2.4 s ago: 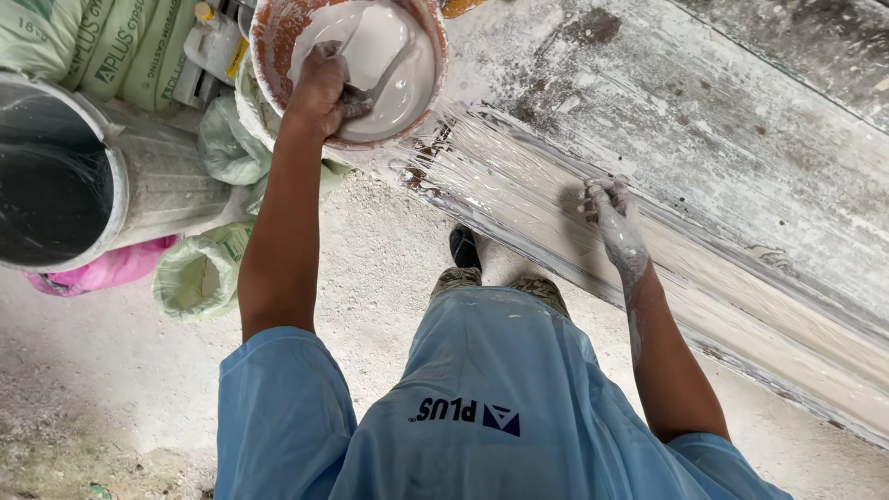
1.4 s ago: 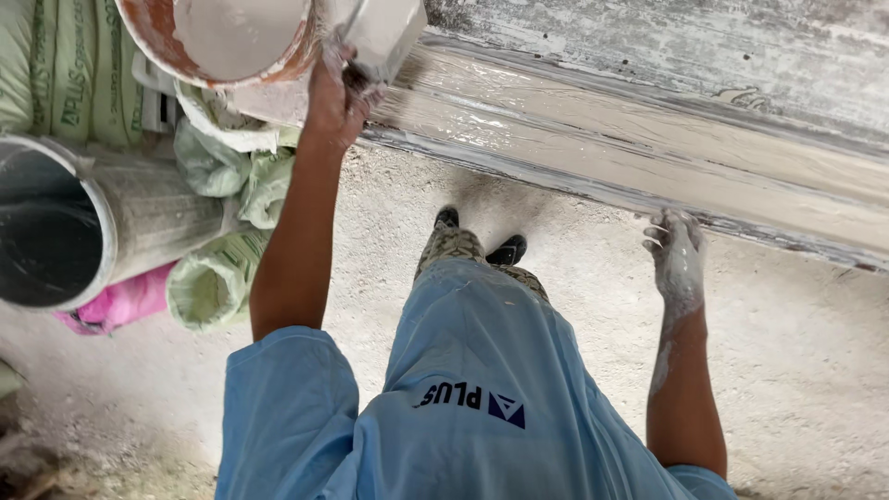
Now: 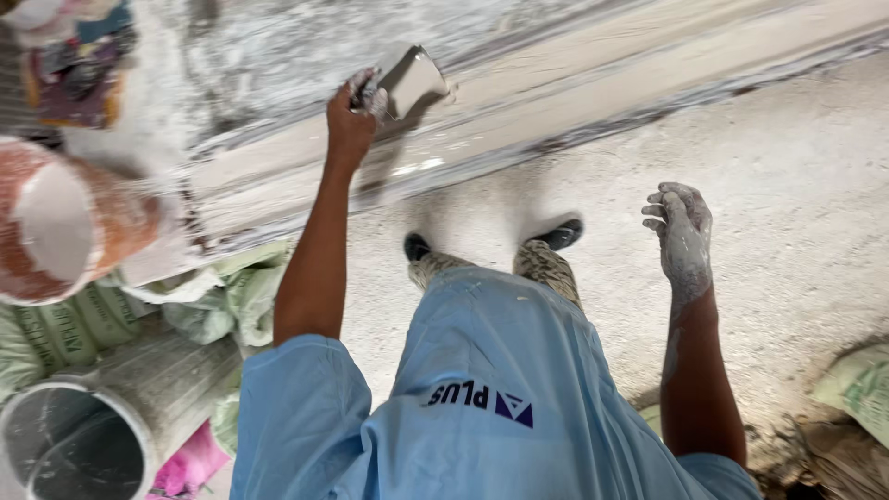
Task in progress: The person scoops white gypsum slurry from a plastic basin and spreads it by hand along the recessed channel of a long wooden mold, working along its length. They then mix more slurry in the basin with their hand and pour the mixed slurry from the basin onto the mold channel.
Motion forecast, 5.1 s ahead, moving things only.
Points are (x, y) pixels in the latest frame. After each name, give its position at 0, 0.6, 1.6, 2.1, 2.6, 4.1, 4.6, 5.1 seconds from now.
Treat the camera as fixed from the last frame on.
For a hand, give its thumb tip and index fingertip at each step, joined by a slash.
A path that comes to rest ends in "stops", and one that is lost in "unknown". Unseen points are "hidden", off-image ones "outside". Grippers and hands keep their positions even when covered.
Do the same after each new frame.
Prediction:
plaster-coated plastic scoop: (410, 81) outside outside outside outside outside (431, 135) (182, 202)
left hand: (387, 82)/(374, 54) outside outside outside outside (887, 3)/outside (455, 142)/(409, 156) (208, 216)/(178, 223)
right hand: (669, 193)/(664, 183) outside outside outside outside outside (525, 114)/(488, 44) (302, 183)/(274, 131)

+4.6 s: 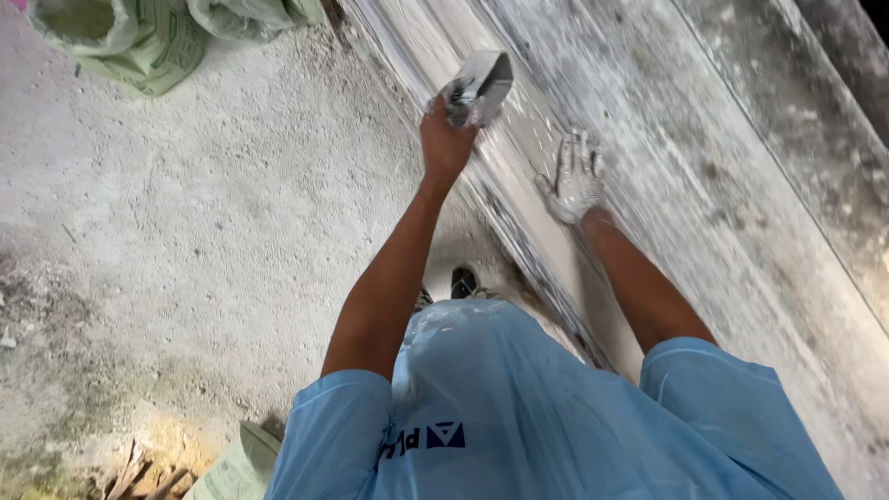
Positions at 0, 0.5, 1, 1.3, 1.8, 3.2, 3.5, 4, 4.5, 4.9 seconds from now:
plaster-coated plastic scoop: (482, 86) outside outside outside outside outside (404, 17) (524, 175) (644, 355) (725, 473)
left hand: (483, 110)/(458, 72) outside outside outside outside outside outside (518, 164)/(533, 145) (647, 341)/(670, 325) (725, 465)/(740, 449)
right hand: (524, 170)/(566, 116) outside outside outside (495, 12)/(485, 23) (473, 217)/(467, 217) (476, 269)/(464, 263) (532, 398)/(529, 387) outside/(612, 498) outside

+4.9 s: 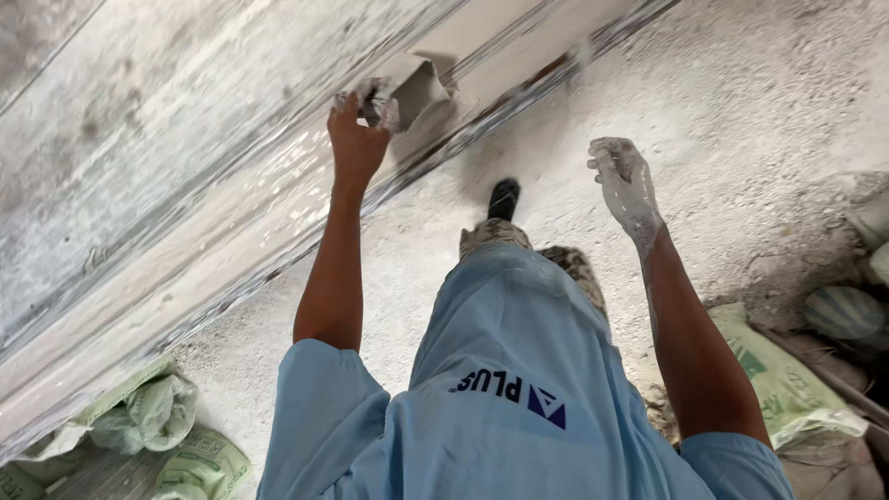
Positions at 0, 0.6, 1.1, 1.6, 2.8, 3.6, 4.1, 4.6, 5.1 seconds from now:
plaster-coated plastic scoop: (413, 92) outside outside outside (342, 167) (115, 314) outside outside hidden
left hand: (396, 96)/(376, 74) outside outside outside (378, 157)/(348, 156) (128, 315)/(90, 324) outside outside (86, 463)/(83, 471)
right hand: (593, 150)/(589, 142) outside outside outside (421, 146)/(359, 116) (166, 307)/(115, 284) (65, 363)/(38, 348) (72, 380)/(42, 372) (57, 390)/(24, 382)

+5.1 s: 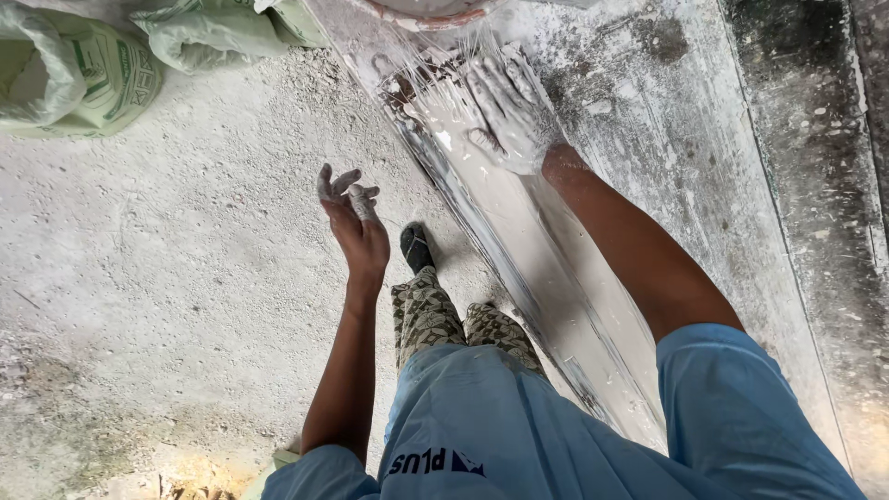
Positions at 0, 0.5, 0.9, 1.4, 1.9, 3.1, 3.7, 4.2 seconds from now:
left hand: (358, 189)/(330, 164) (426, 244)/(406, 205) (500, 329)/(478, 314) (589, 473)/(574, 466) outside outside outside outside
right hand: (463, 133)/(472, 71) (514, 192)/(517, 141) (581, 308)/(585, 268) (654, 423)/(660, 395) outside/(708, 483) outside outside outside

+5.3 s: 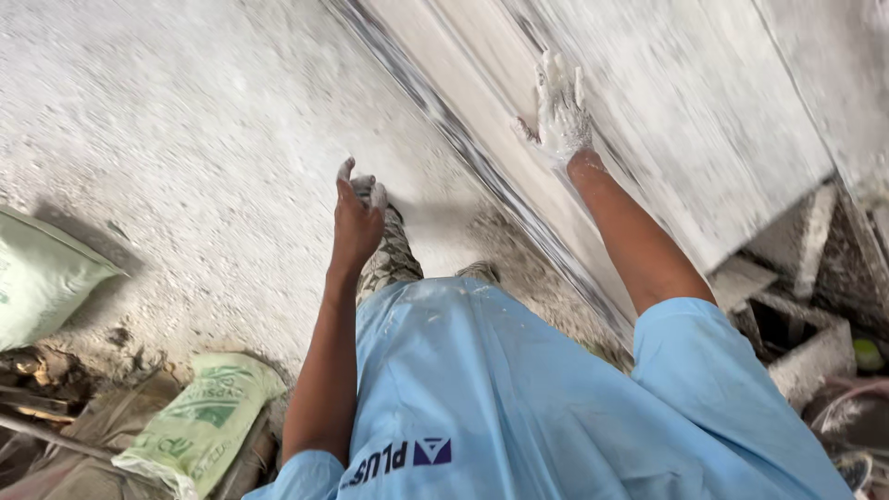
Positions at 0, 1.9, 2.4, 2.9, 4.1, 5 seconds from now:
left hand: (378, 184)/(348, 156) outside outside outside outside outside

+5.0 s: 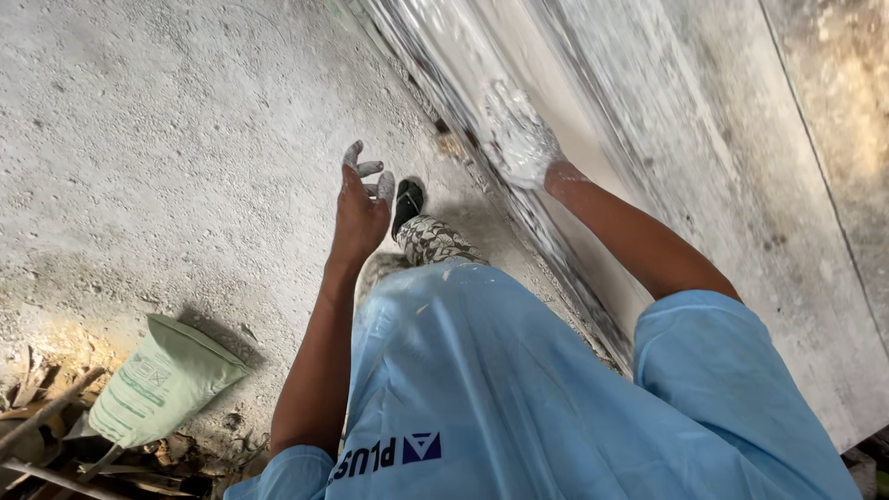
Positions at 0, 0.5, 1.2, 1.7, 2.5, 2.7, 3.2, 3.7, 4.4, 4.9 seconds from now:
left hand: (387, 178)/(357, 144) (483, 355)/(458, 327) (618, 465)/(597, 436) (652, 488)/(635, 459) (662, 493)/(646, 463) (657, 490)/(639, 460) (593, 430)/(570, 398) (475, 348)/(444, 318) (267, 51)/(228, 18) outside
right hand: (487, 145)/(485, 92) (603, 304)/(602, 265) (687, 439)/(689, 411) (746, 468)/(737, 469) (725, 480)/(751, 457) (704, 459)/(733, 431) (632, 365)/(662, 326) (534, 225)/(559, 173) outside outside

